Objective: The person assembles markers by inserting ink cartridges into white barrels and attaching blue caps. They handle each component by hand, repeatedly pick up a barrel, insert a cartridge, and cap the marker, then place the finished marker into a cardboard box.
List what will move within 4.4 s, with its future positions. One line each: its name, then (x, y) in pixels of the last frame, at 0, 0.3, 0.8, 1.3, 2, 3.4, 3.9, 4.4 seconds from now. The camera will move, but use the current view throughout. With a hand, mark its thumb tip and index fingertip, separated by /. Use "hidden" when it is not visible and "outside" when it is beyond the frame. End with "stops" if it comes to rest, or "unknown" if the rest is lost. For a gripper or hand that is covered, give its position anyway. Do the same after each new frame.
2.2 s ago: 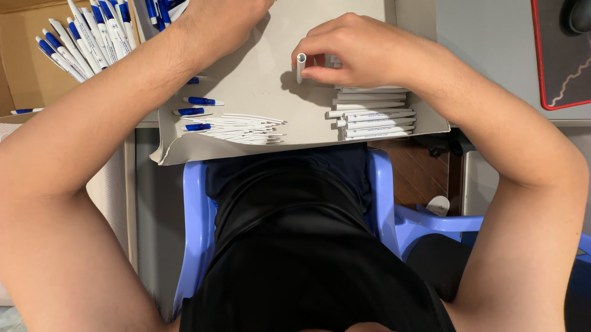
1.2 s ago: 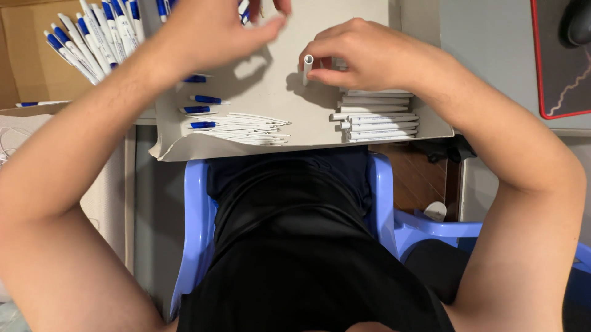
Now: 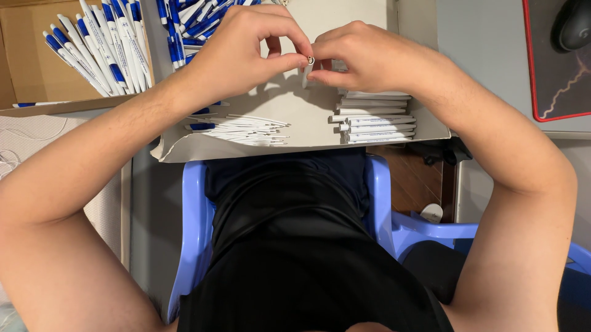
white pen barrel: (307, 73) (306, 74) (307, 73) (307, 73) (312, 63) (320, 58) (321, 68) (325, 72)
small beige plunger piece: (310, 60) (310, 63) (311, 62) (311, 61) (308, 40) hidden hidden hidden
blue pen cap with white clip: hidden hidden hidden (194, 82) (251, 46) (291, 60) (289, 67) (294, 72)
left hand: (309, 64)/(308, 62) (308, 64)/(308, 65) (274, 43)/(278, 35) (177, 61)/(189, 73) (241, 51)/(240, 42) (285, 62)/(288, 58) (288, 70)/(290, 71) (292, 77)/(296, 77)
right hand: (312, 79)/(313, 77) (311, 79)/(310, 78) (311, 81)/(304, 75) (310, 79)/(305, 77) (318, 67)/(323, 70) (322, 64)/(317, 65) (319, 72)/(309, 71) (316, 74)/(317, 79)

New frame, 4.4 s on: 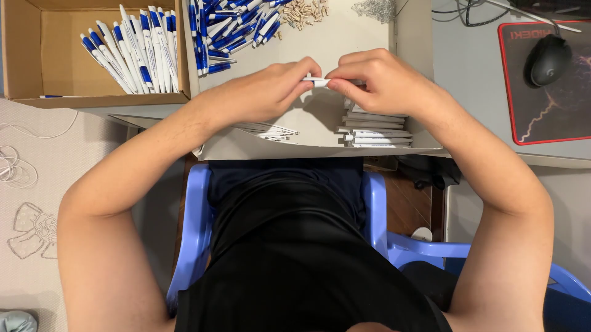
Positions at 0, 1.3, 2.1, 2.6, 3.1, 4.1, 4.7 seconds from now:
white pen barrel: (338, 83) (343, 80) (342, 70) (338, 81) (341, 78) (341, 76) (338, 83)
blue pen cap with white clip: (310, 81) (309, 82) (305, 72) (299, 83) (299, 83) (299, 82) (305, 82)
left hand: (311, 84)/(312, 86) (314, 88)/(319, 89) (303, 70)/(298, 85) (311, 88)/(304, 92) (306, 79)/(300, 92) (309, 85)/(304, 91) (310, 85)/(309, 89)
right hand: (330, 84)/(329, 89) (331, 85)/(327, 79) (348, 81)/(340, 65) (350, 83)/(344, 82) (348, 89)/(343, 74) (356, 79)/(346, 75) (352, 83)/(358, 95)

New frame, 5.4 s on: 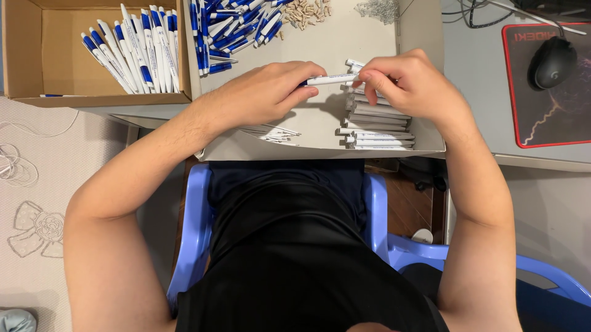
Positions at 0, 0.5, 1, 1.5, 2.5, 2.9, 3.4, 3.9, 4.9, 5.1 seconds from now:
blue pen cap with white clip: (304, 83) (299, 80) (293, 77) (289, 82) (292, 81) (293, 81) (291, 82) (293, 82) (296, 87) (299, 85)
left hand: (314, 89)/(322, 83) (310, 78)/(312, 86) (293, 82)/(315, 72) (293, 89)/(309, 74) (296, 88)/(313, 76) (295, 87)/(307, 82) (303, 92)/(309, 79) (304, 88)/(305, 84) (304, 94)/(301, 95) (304, 90)/(295, 98)
right hand: (366, 73)/(359, 91) (359, 77)/(352, 72) (365, 73)/(357, 87) (358, 84)/(368, 105) (358, 83)/(350, 83) (357, 87)/(349, 90) (357, 86)/(352, 101) (352, 94)/(346, 88) (357, 86)/(357, 102) (352, 101)/(347, 90)

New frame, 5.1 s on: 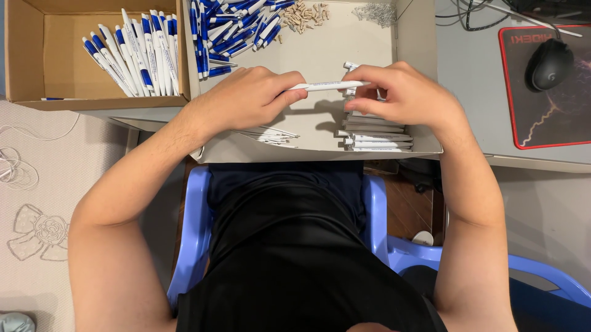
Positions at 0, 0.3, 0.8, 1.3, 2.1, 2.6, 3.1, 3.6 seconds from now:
white pen barrel: (334, 86) (334, 90) (337, 88) (334, 92) (331, 85) (261, 29) (124, 14) (142, 48)
blue pen cap with white clip: (296, 88) (299, 91) (299, 91) (295, 95) (284, 79) outside (158, 6) (122, 14)
left hand: (302, 92)/(293, 101) (302, 97)/(292, 107) (302, 98)/(297, 105) (303, 102)/(302, 106) (301, 90)/(306, 80) (229, 5)/outside outside (101, 7)/(103, 8)
right hand: (349, 103)/(344, 93) (350, 95)/(346, 96) (350, 101)/(347, 93) (354, 92)/(350, 106) (358, 89)/(355, 108) (354, 97)/(349, 103) stops

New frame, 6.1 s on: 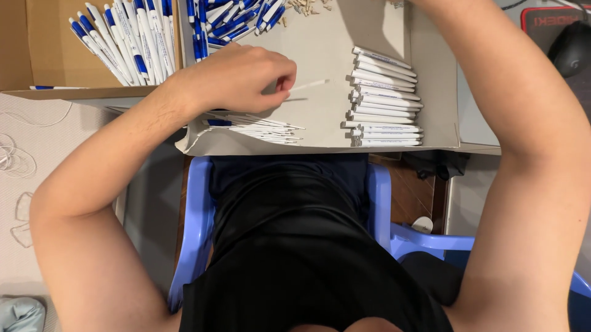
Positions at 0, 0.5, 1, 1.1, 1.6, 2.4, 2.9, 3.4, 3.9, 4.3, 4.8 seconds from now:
thin white ink cartridge: (305, 87) (308, 77) (308, 60) (311, 59) (315, 62) (313, 60) (317, 59) (308, 66) (310, 51) stops
small metal spring: hidden hidden hidden (361, 15) (347, 39) (339, 44) (346, 39) (335, 39) (325, 39) (329, 42) (330, 43)
white pen barrel: (382, 58) (382, 58) (382, 58) (382, 58) (382, 58) (382, 58) (382, 58) (382, 58) (382, 58) (378, 43) (373, 22)
left hand: (280, 91)/(274, 96) (282, 80)/(281, 85) (289, 71)/(288, 73) (291, 71)/(291, 72) (292, 71)/(292, 75) (293, 71)/(293, 73) (290, 69)/(293, 73) (291, 70)/(293, 72) (291, 61)/(291, 61) stops

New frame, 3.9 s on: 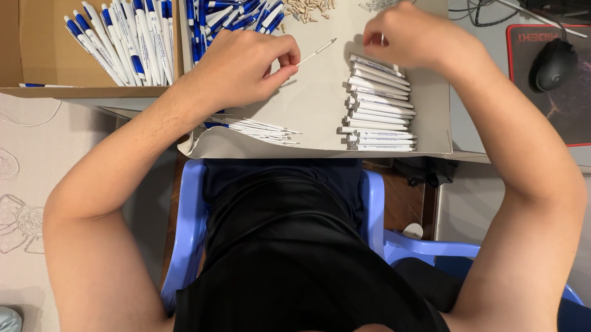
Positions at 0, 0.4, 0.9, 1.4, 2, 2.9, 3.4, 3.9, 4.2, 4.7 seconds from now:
white pen barrel: (377, 65) (375, 50) (373, 32) (365, 43) (347, 50) (324, 65) (331, 61) stops
blue pen cap with white clip: hidden hidden hidden hidden hidden (235, 103) (261, 53) hidden hidden hidden
left hand: (291, 66)/(290, 66) (291, 68)/(291, 69) (291, 65)/(292, 68) (291, 65)/(292, 69) (301, 51)/(302, 48) (224, 102)/(228, 95) (259, 57)/(258, 50) (290, 10)/(287, 10) (283, 12)/(279, 12) (286, 6)/(277, 9)
right hand: (370, 46)/(369, 50) (375, 53)/(373, 57) (378, 45)/(369, 34) (369, 52)/(361, 43) (347, 54)/(329, 48) (326, 68)/(328, 57) (331, 64)/(332, 60) stops

